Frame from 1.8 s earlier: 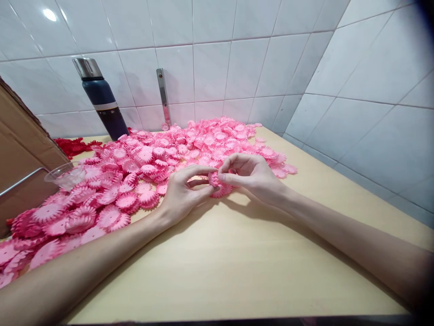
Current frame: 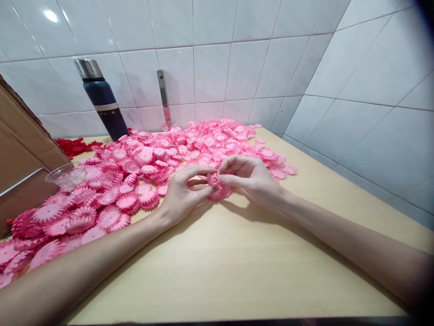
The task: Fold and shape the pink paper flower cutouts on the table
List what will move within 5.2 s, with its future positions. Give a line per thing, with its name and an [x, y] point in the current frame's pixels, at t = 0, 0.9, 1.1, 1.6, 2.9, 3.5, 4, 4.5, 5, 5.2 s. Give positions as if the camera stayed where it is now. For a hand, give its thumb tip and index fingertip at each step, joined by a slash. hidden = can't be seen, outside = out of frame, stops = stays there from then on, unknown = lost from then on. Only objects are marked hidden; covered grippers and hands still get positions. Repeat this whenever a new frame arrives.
right hand: [218, 178]/[221, 175] [220, 178]/[222, 174] [218, 180]/[221, 174] [218, 180]/[221, 174] [220, 182]/[221, 177] [224, 172]/[228, 169] [223, 171]/[227, 168] [220, 179]/[220, 174] stops

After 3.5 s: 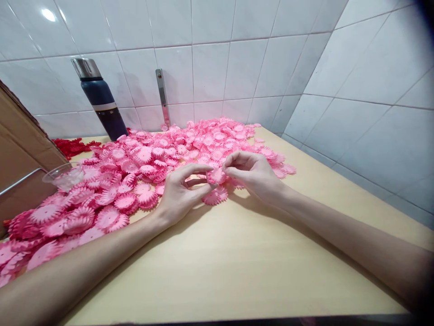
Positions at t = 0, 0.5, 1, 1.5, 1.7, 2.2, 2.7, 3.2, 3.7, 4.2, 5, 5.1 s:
right hand: [223, 172]/[227, 169] [222, 170]/[225, 167] [219, 179]/[219, 173] [219, 179]/[219, 173] [219, 180]/[219, 173] [221, 174]/[224, 169] [218, 179]/[219, 173] [220, 174]/[224, 170] [231, 162]/[234, 161] [218, 182]/[218, 177] [219, 177]/[222, 172] [221, 173]/[225, 169]

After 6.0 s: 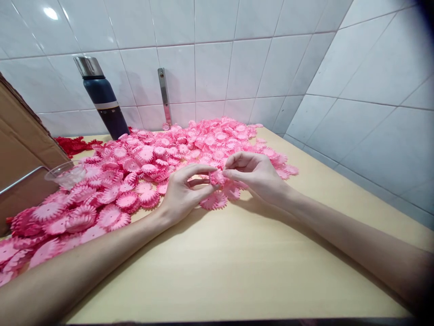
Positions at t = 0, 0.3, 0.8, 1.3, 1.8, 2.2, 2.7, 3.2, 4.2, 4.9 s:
flat pink paper flower cutout: [213, 200] [213, 200] [213, 200] [213, 200] [213, 200] [213, 200] [213, 200] [222, 194] [231, 215] [231, 215]
left hand: [217, 187]/[219, 172] [220, 188]/[217, 181] [209, 183]/[215, 182] [209, 179]/[212, 179] [209, 181]/[214, 174] [212, 180]/[213, 173] [211, 178]/[212, 173] [204, 172]/[200, 164] [213, 173]/[213, 177] [214, 180]/[212, 174]
right hand: [223, 175]/[227, 170] [225, 171]/[229, 167] [224, 176]/[228, 171] [237, 160]/[240, 157] [219, 177]/[221, 178] [216, 189]/[219, 183] [233, 154]/[239, 153] [215, 188]/[210, 186] [224, 169]/[224, 160] [229, 162]/[231, 156]

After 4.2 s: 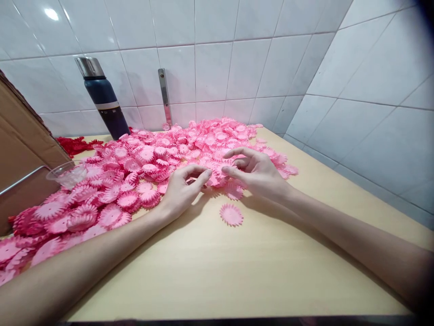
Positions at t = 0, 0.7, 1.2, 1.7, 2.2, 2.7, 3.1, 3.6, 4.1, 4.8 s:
left hand: [213, 173]/[213, 177] [214, 180]/[212, 174] [211, 180]/[212, 173] [208, 177]/[208, 171] [208, 178]/[208, 172] [208, 177]/[208, 172] [208, 177]/[209, 172] [214, 178]/[211, 168] [217, 179]/[213, 164] [221, 185]/[221, 166]
right hand: [224, 168]/[224, 160] [229, 162]/[231, 156] [232, 158]/[233, 155] [233, 162]/[228, 153] [227, 164]/[225, 156] [230, 163]/[230, 158] [227, 166]/[224, 156] [223, 172]/[222, 152] [219, 182]/[215, 181] [225, 176]/[222, 170]

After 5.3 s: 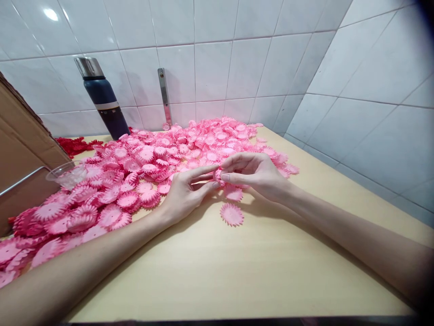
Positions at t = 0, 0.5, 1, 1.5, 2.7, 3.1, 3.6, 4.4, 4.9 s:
left hand: [222, 188]/[223, 166] [223, 188]/[224, 168] [223, 188]/[225, 168] [223, 188]/[225, 167] [222, 186]/[224, 171] [211, 179]/[213, 177] [220, 180]/[220, 182] [218, 178]/[223, 181] [217, 179]/[220, 179]

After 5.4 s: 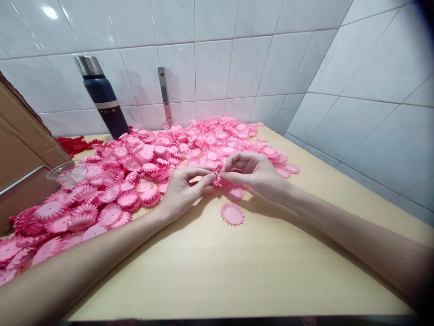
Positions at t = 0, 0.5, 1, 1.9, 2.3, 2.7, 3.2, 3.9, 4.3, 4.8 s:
small layered pink paper flower: [219, 178] [219, 178] [219, 179] [219, 179] [219, 179] [219, 179] [219, 179] [223, 177] [224, 177] [228, 185]
left hand: [218, 178]/[220, 178] [218, 178]/[219, 182] [213, 175]/[214, 178] [216, 180]/[223, 174] [221, 186]/[222, 173] [207, 171]/[207, 166] [204, 164]/[202, 162] [221, 181]/[221, 175] [220, 177]/[221, 174] [222, 186]/[217, 175]
right hand: [223, 177]/[226, 173] [223, 179]/[226, 173] [225, 174]/[231, 169] [219, 179]/[219, 179] [222, 179]/[222, 182] [229, 162]/[233, 168] [240, 145]/[239, 151] [226, 184]/[224, 175] [224, 169]/[225, 166] [220, 170]/[221, 177]

